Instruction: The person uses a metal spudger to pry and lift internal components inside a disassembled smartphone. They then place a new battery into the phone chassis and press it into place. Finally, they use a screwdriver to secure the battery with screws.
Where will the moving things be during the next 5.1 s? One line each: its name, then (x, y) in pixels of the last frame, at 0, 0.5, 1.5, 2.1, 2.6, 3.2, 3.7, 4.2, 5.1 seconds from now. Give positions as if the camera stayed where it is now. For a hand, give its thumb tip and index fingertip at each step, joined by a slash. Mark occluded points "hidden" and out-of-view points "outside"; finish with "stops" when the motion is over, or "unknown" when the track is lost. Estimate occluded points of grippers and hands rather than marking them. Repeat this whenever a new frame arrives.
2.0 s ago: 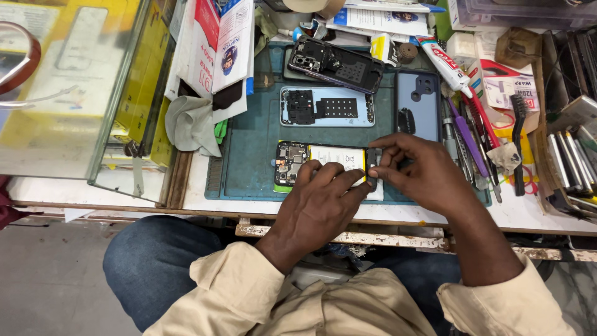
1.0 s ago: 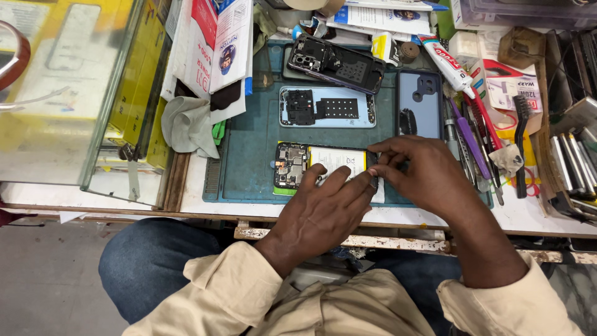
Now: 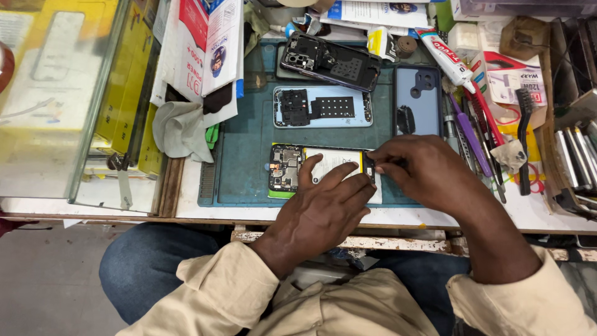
silver precision screwdriver: (451, 133) (451, 133) (451, 133) (451, 133) (451, 133) (485, 111) (412, 75) (412, 78) (421, 145)
left hand: (364, 214)/(370, 190) (365, 213)/(370, 190) (366, 213)/(370, 188) (376, 220)/(367, 186) (376, 239)/(368, 185) (374, 235)/(368, 185) stops
right hand: (382, 169)/(375, 157) (380, 177)/(374, 159) (386, 186)/(374, 166) (441, 141)/(433, 128) (457, 148)/(462, 123) (480, 123)/(485, 97) (397, 89)/(409, 72) (398, 92)/(415, 74) (412, 148)/(442, 119)

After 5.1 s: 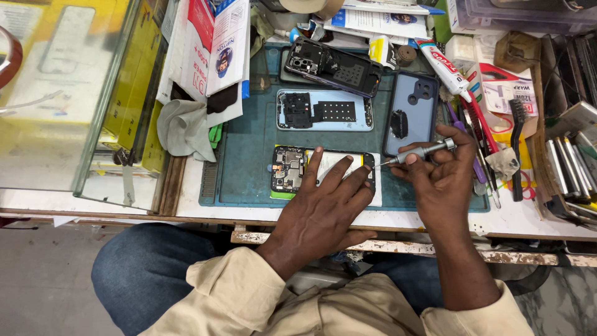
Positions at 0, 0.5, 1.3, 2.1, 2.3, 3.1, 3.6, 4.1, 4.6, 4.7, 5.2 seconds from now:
silver precision screwdriver: (420, 152) (419, 152) (419, 156) (417, 155) (409, 156) (398, 160) (389, 151) (394, 165) (402, 155) (403, 158) (403, 160)
left hand: (370, 237)/(365, 190) (370, 237)/(365, 188) (369, 237)/(365, 188) (369, 237)/(366, 189) (370, 238)/(365, 191) (354, 251)/(363, 196) (359, 238)/(361, 193) (359, 218)/(362, 195) (362, 222)/(364, 196) (362, 220)/(364, 195) (361, 210)/(363, 195)
right hand: (410, 155)/(439, 128) (409, 156)/(438, 128) (407, 161)/(440, 129) (406, 159)/(438, 127) (399, 163)/(424, 128) (386, 168)/(395, 128) (381, 163)/(392, 128) (382, 169)/(395, 129) (381, 166)/(402, 123) (384, 168)/(401, 123) (380, 170)/(404, 122)

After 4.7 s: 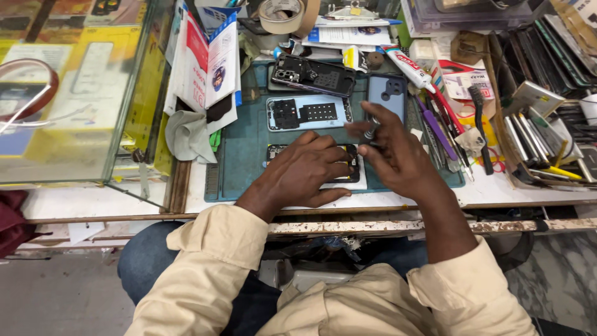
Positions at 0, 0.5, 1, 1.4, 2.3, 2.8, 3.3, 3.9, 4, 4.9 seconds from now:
silver precision screwdriver: (369, 133) (370, 134) (371, 134) (379, 88) (373, 94) (409, 137) (395, 150) (389, 155) stops
left hand: (347, 197)/(346, 176) (345, 189)/(345, 177) (343, 187)/(346, 176) (346, 186)/(345, 177) (345, 188)/(344, 175) (344, 189)/(345, 172) (343, 191)/(346, 172) (344, 187)/(347, 167) (344, 185)/(347, 169) (341, 182)/(348, 169)
right hand: (360, 150)/(367, 109) (356, 152)/(369, 108) (358, 148)/(375, 106) (366, 100)/(386, 56) (361, 103)/(380, 69) (390, 139)/(426, 109) (379, 155)/(406, 122) (373, 161)/(403, 128) (372, 162)/(401, 128) (371, 163)/(398, 132)

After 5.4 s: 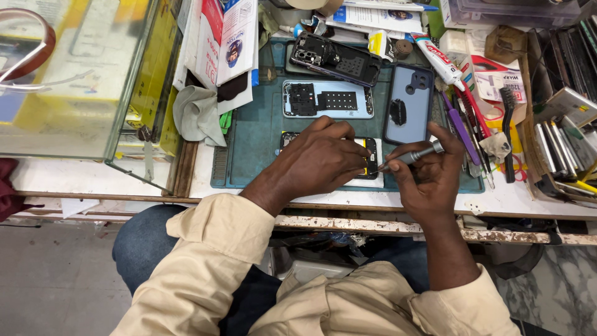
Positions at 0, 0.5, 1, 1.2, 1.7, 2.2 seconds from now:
silver precision screwdriver: (412, 157) (409, 157) (393, 156) stops
right hand: (393, 161)/(431, 126) (389, 161)/(425, 124) (385, 169)/(397, 125) stops

